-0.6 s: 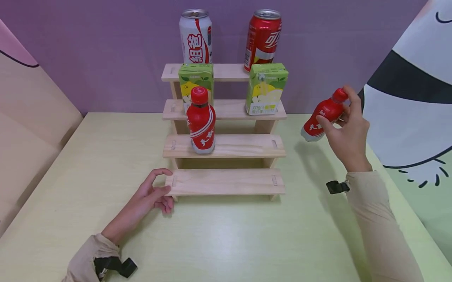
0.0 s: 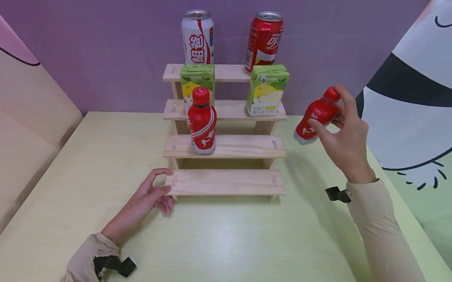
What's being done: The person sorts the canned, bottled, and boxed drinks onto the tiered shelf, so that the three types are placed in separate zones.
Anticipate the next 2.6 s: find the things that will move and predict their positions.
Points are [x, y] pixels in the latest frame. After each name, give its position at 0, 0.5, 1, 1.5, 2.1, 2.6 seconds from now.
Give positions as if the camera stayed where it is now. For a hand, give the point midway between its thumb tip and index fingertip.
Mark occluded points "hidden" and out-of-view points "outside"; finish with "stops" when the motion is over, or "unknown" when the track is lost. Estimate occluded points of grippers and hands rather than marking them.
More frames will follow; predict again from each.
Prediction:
small red drink bottle: [316, 117] [312, 115] [301, 115] [287, 114] [265, 124] hidden
right hand: [326, 107] [325, 105] [314, 107] [299, 104] [274, 115] unknown

